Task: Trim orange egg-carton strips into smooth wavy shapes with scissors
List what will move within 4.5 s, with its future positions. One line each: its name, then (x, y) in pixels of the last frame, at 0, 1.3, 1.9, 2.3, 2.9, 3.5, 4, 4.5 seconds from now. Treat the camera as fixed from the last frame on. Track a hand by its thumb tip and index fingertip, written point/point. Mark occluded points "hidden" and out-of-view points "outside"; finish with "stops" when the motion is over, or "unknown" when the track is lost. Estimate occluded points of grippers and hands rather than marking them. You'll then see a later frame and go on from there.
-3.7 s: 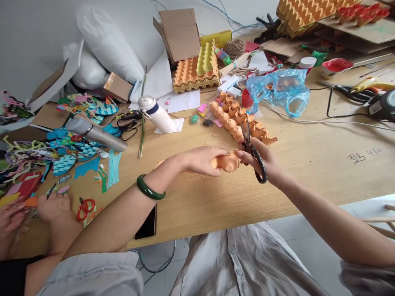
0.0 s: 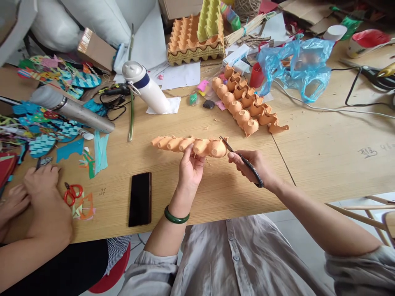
orange egg-carton strip: (190, 146) (191, 144) (188, 144) (183, 138) (188, 137) (186, 134) (188, 138) (190, 141)
black-handled scissors: (239, 158) (237, 157) (239, 153) (239, 159) (239, 160) (230, 153) (227, 147) (231, 145)
left hand: (191, 143)/(192, 139) (194, 142)/(194, 139) (188, 141)/(189, 138) (181, 133)/(184, 130) (184, 136)/(186, 131) (185, 134)/(188, 130) (189, 136)/(195, 135) (196, 138)/(195, 137)
right hand: (226, 155)/(235, 167) (222, 156)/(233, 165) (225, 151)/(234, 161) (235, 145)/(228, 164) (232, 147)/(223, 161) (228, 135)/(215, 151) (229, 128)/(213, 144) (234, 124)/(219, 143)

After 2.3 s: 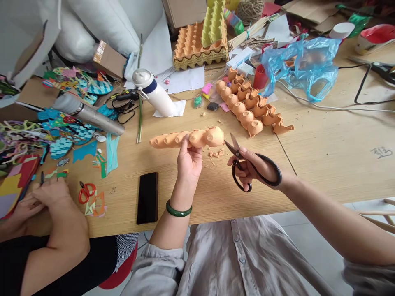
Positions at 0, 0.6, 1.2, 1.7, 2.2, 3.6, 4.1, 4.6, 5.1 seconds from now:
orange egg-carton strip: (188, 139) (193, 138) (191, 136) (193, 139) (195, 142) (199, 147) (191, 141) (189, 140) (197, 142)
black-handled scissors: (243, 159) (243, 159) (233, 153) (230, 147) (235, 145) (241, 143) (242, 143) (259, 144) (241, 133)
left hand: (186, 134)/(189, 131) (189, 138)/(191, 132) (190, 135)/(192, 132) (194, 137)/(199, 136) (200, 139)/(200, 138) (214, 144)/(209, 140) (203, 139)/(198, 137) (202, 137)/(199, 138) (210, 144)/(207, 141)
right hand: (238, 145)/(231, 164) (235, 147)/(227, 161) (231, 136)/(218, 151) (232, 128)/(217, 144) (237, 125)/(223, 143) (247, 120)/(232, 139) (241, 120)/(231, 140) (239, 144)/(255, 151) (225, 139)/(227, 135)

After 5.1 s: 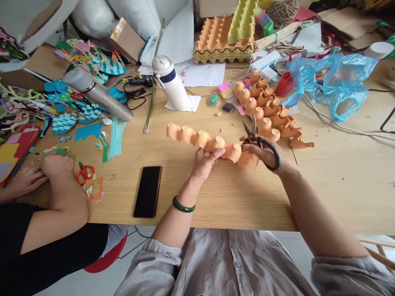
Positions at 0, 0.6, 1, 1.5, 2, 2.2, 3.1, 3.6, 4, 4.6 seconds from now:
orange egg-carton strip: (210, 143) (206, 131) (191, 131) (184, 133) (187, 135) (190, 136) (196, 138) (184, 129) (180, 126) (183, 125)
black-handled scissors: (259, 142) (257, 146) (246, 155) (239, 161) (236, 162) (235, 162) (235, 166) stops
left hand: (224, 149)/(220, 144) (220, 145)/(215, 137) (204, 147)/(202, 137) (195, 144)/(196, 136) (194, 142)/(196, 135) (195, 141)/(198, 136) (197, 137)/(200, 136) (195, 140)/(193, 133) (199, 144)/(195, 134) (202, 145)/(198, 135)
right hand: (241, 146)/(242, 142) (241, 148)/(244, 138) (239, 156)/(237, 146) (230, 168)/(234, 155) (229, 166)/(232, 155) (227, 166)/(230, 154) (226, 169)/(230, 160) (223, 170)/(230, 160) (224, 170)/(234, 167) (223, 168)/(235, 166)

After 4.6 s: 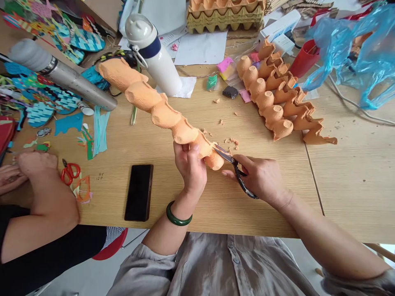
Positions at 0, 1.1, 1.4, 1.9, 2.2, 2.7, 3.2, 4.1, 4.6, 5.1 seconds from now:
orange egg-carton strip: (169, 118) (185, 132) (189, 134) (189, 134) (181, 129) (173, 124) (177, 124) (190, 127) (192, 122) (193, 123)
black-handled scissors: (236, 166) (238, 164) (237, 164) (236, 165) (235, 164) (236, 167) (242, 167) (247, 167) (245, 175) (240, 176)
left hand: (195, 144)/(191, 131) (188, 136)/(193, 130) (191, 136)/(196, 131) (190, 134)/(196, 132) (188, 135)/(190, 129) (190, 140)/(189, 131) (194, 138)/(190, 130) (199, 139)/(200, 130) (200, 140)/(201, 132) (209, 142)/(203, 133)
right hand: (222, 171)/(236, 165) (227, 168)/(233, 155) (227, 168)/(233, 155) (230, 167)/(233, 156) (225, 169)/(232, 156) (224, 170)/(237, 167) (226, 168)/(237, 173) (230, 175)/(240, 178) (229, 180)/(240, 184) (228, 177)/(243, 185)

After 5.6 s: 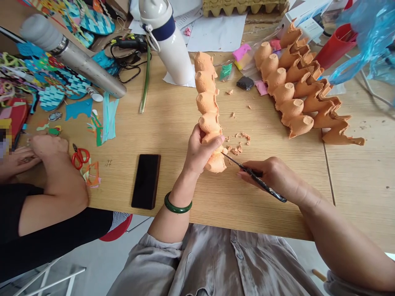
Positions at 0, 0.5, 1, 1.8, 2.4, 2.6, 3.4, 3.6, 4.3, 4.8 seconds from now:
orange egg-carton strip: (209, 113) (213, 111) (214, 112) (217, 119) (237, 127) (240, 131) (241, 136) (235, 132) (197, 117) (200, 115)
black-handled scissors: (251, 173) (255, 171) (256, 172) (255, 171) (265, 179) (270, 184) (259, 184) (250, 174) (246, 155) (251, 169)
left hand: (226, 134)/(216, 126) (231, 139)/(220, 126) (231, 139)/(221, 126) (226, 140)/(227, 129) (240, 158)/(239, 142) (242, 162)/(241, 147) (233, 163)/(238, 155) (225, 154)/(235, 149) (215, 126)/(212, 123) (221, 130)/(214, 121)
right hand: (239, 172)/(251, 181) (245, 171)/(252, 177) (245, 173)/(254, 181) (243, 184)/(242, 168) unknown

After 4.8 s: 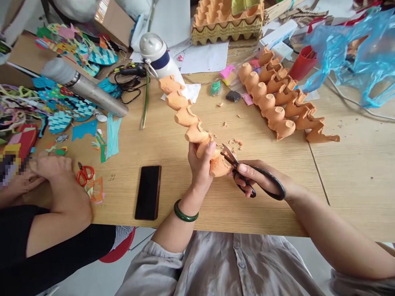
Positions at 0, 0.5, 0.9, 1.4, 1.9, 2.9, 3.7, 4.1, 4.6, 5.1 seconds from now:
orange egg-carton strip: (194, 127) (199, 136) (199, 138) (200, 137) (193, 131) (189, 130) (195, 134) (196, 134) (192, 131) (190, 128)
black-handled scissors: (242, 170) (242, 169) (241, 170) (243, 163) (237, 164) (236, 163) (233, 172) (234, 170) (235, 173) (236, 169)
left hand: (212, 138)/(206, 131) (212, 138)/(214, 139) (210, 138)/(214, 143) (200, 139)/(209, 135) (205, 143)/(204, 135) (201, 142)/(199, 132) (205, 144)/(205, 137) (206, 144)/(205, 138) (212, 149)/(207, 143) (214, 149)/(208, 141)
right hand: (235, 167)/(240, 181) (229, 175)/(241, 180) (227, 170)/(242, 182) (228, 170)/(234, 169) (235, 171)/(235, 153) (237, 170)/(230, 152) (235, 176)/(235, 170) (236, 174)/(235, 169) (224, 178)/(236, 174) (223, 175)/(236, 168)

